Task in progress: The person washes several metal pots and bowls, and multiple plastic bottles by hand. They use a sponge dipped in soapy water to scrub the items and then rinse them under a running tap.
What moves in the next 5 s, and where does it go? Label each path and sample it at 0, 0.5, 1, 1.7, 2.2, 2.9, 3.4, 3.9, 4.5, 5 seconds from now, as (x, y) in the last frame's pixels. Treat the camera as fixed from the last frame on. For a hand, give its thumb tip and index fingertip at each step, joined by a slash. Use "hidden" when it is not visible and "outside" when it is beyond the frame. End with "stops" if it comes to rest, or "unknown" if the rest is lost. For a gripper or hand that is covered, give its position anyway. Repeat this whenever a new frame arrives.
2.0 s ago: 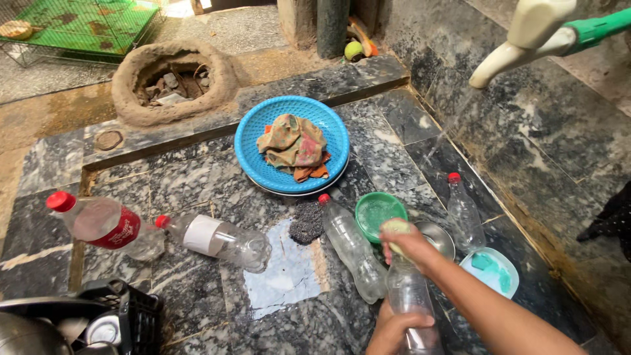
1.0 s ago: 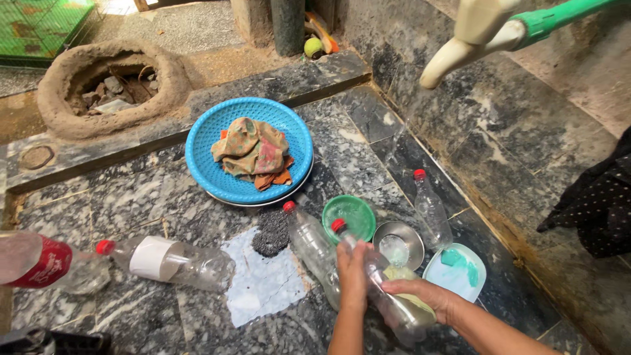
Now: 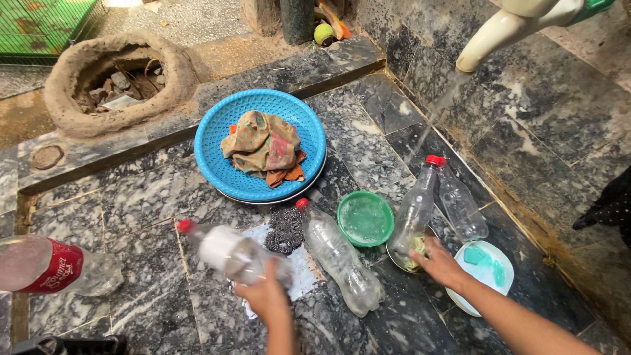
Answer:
small clear bottle with red cap: (416, 209) (475, 200) stops
large clear bottle with white label: (237, 255) (385, 261) (433, 285) (410, 254) (434, 279) (433, 289) (415, 258) (398, 245) (416, 230) (388, 220)
yellow-green scrubbing cloth: (414, 248) (418, 255) (417, 207) (386, 229) (397, 200) (384, 220) (395, 243) (444, 235) (366, 237) (446, 201)
left hand: (273, 257)/(238, 274) (405, 289)/(363, 276) (451, 345)/(412, 294) (426, 264)/(381, 238) (452, 319)/(409, 265) (395, 230)/(371, 203) (364, 205)/(340, 199) (315, 207)/(302, 204) (322, 232)/(341, 235) (303, 229)/(323, 235)
right hand: (411, 249)/(422, 235) (413, 274)/(412, 259) (393, 221)/(401, 216) (382, 236)/(388, 196) (383, 191)/(393, 195) (405, 217)/(392, 206) (391, 233)/(387, 226) (438, 215)/(422, 225) (365, 237)/(363, 223) (442, 197)/(424, 198)

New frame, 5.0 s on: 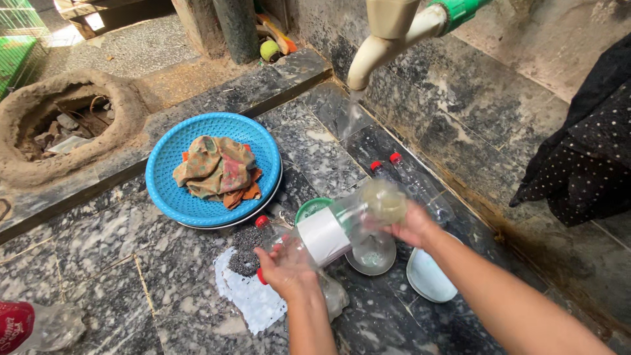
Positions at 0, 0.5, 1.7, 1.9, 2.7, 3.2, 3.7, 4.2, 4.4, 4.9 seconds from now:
large clear bottle with white label: (333, 229) (344, 218) (361, 214) (358, 212) (363, 205) (357, 219) (358, 214) (357, 188) (366, 192) (342, 176)
yellow-green scrubbing cloth: (386, 203) (406, 187) (366, 204) (388, 192) (433, 298) (436, 292) stops
left hand: (258, 249)/(278, 252) (269, 231)/(289, 235) (316, 215)/(310, 213) (312, 215)/(306, 214) (348, 187)/(333, 182) (356, 171)/(338, 160) (355, 168)/(338, 155) (335, 136)/(330, 145) (331, 132)/(338, 151) (307, 136)/(312, 149)
right hand: (385, 199)/(370, 202) (414, 175)/(393, 175) (354, 197)/(354, 192) (370, 186)/(368, 182) (420, 248)/(421, 241) (361, 17)/(372, 3) (364, 22)/outside (369, 176)/(361, 184) (389, 193)/(378, 198) (362, 155)/(355, 162)

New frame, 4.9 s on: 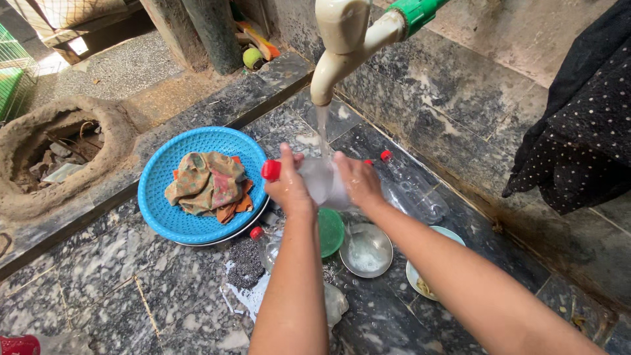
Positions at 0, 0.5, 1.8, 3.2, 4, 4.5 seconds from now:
large clear bottle with white label: (327, 182) (339, 176) (228, 311) stops
large clear unlabelled bottle: (270, 251) (270, 251) (267, 300) (348, 197) (352, 191) (339, 185)
left hand: (289, 145)/(296, 158) (339, 148)/(311, 148) (250, 294)/(173, 291) (317, 135)/(319, 147) (341, 150)/(327, 151) (356, 158)/(331, 151)
right hand: (348, 157)/(343, 165) (369, 184)/(361, 195) (303, 315)/(305, 259) (365, 188)/(356, 186) (396, 187)/(380, 192) (397, 219)/(404, 196)

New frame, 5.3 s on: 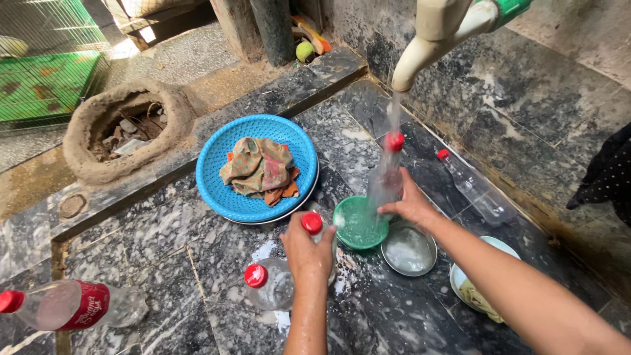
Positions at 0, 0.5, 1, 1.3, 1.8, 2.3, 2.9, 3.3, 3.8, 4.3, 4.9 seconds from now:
small clear bottle with red cap: (385, 182) (380, 177) (396, 181) (398, 179) (385, 194) (370, 268) (431, 326) stops
small clear bottle with red cap: (476, 188) (476, 188) (476, 188) (476, 188) (456, 187) (377, 185) (385, 180) (396, 183) (395, 182) (374, 205) (344, 319)
large clear unlabelled bottle: (319, 251) (315, 266) stops
left hand: (335, 225)/(312, 215) (387, 155)/(347, 139) (378, 124)/(373, 139) (406, 146)/(383, 151) (408, 173)/(380, 166) (372, 238)/(355, 224) (399, 168)/(359, 146) (398, 146)/(392, 150) (414, 147)/(396, 149) (399, 188)/(377, 171) (364, 341)/(356, 305)
right hand: (381, 212)/(390, 172) (378, 204)/(389, 163) (391, 220)/(396, 188) (451, 207)/(444, 185) (442, 217)/(475, 196) (381, 212)/(385, 177) (381, 202)/(393, 171) (386, 215)/(388, 179) (385, 211)/(385, 188) (379, 188)/(380, 186) (384, 238)/(376, 238)

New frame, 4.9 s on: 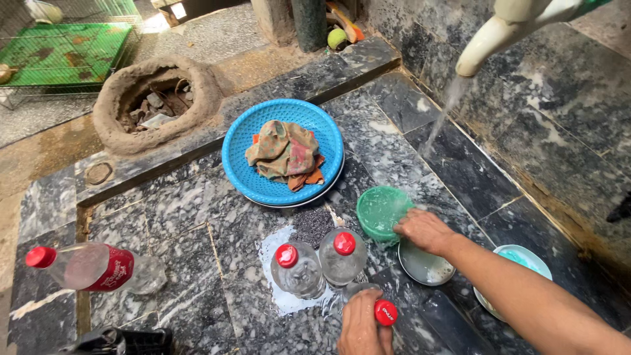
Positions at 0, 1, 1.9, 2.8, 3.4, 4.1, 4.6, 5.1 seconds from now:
green plastic bowl: (384, 213) (434, 138) (533, 132) (486, 149) (492, 111) (515, 140) (530, 164) outside
cream plastic tap handle: (520, 9) (520, 9) (520, 9) (520, 9) (520, 9) outside outside outside
left hand: (383, 328)/(378, 291) (420, 160)/(410, 145) (397, 170)/(401, 163) (394, 139)/(393, 152) (374, 146)/(381, 146) (380, 156)/(390, 153) (374, 174)/(388, 172) (415, 201)/(398, 182)
right hand: (405, 230)/(397, 229) (421, 148)/(410, 154) (415, 217)/(408, 200) (419, 141)/(406, 151) (410, 166)/(405, 163) outside (529, 2)/outside (450, 202)/(441, 207)

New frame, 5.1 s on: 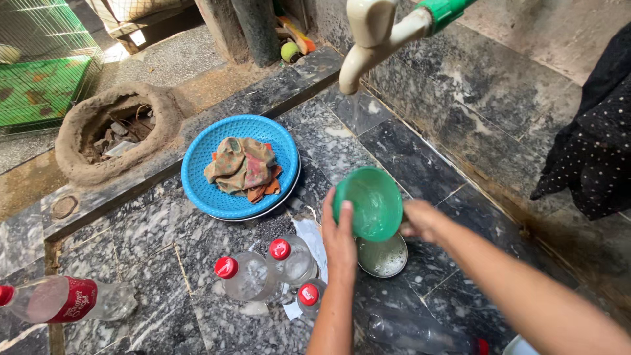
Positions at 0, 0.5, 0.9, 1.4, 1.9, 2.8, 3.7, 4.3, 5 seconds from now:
large clear unlabelled bottle: (292, 259) (292, 259) (292, 259) (292, 259) (292, 259) (292, 259) (292, 259) (292, 259) (282, 271)
green plastic bowl: (369, 203) (367, 243) (372, 240) (280, 201) outside outside hidden hidden hidden
left hand: (348, 205)/(335, 189) (365, 271)/(340, 227) (366, 274)/(361, 228) (281, 253)/(262, 213) outside outside outside outside (305, 301)/(293, 276)
right hand: (396, 200)/(389, 207) (370, 195)/(366, 206) (375, 208)/(380, 209) (297, 157)/(309, 156) outside/(168, 334) outside outside outside (283, 283)/(274, 262)

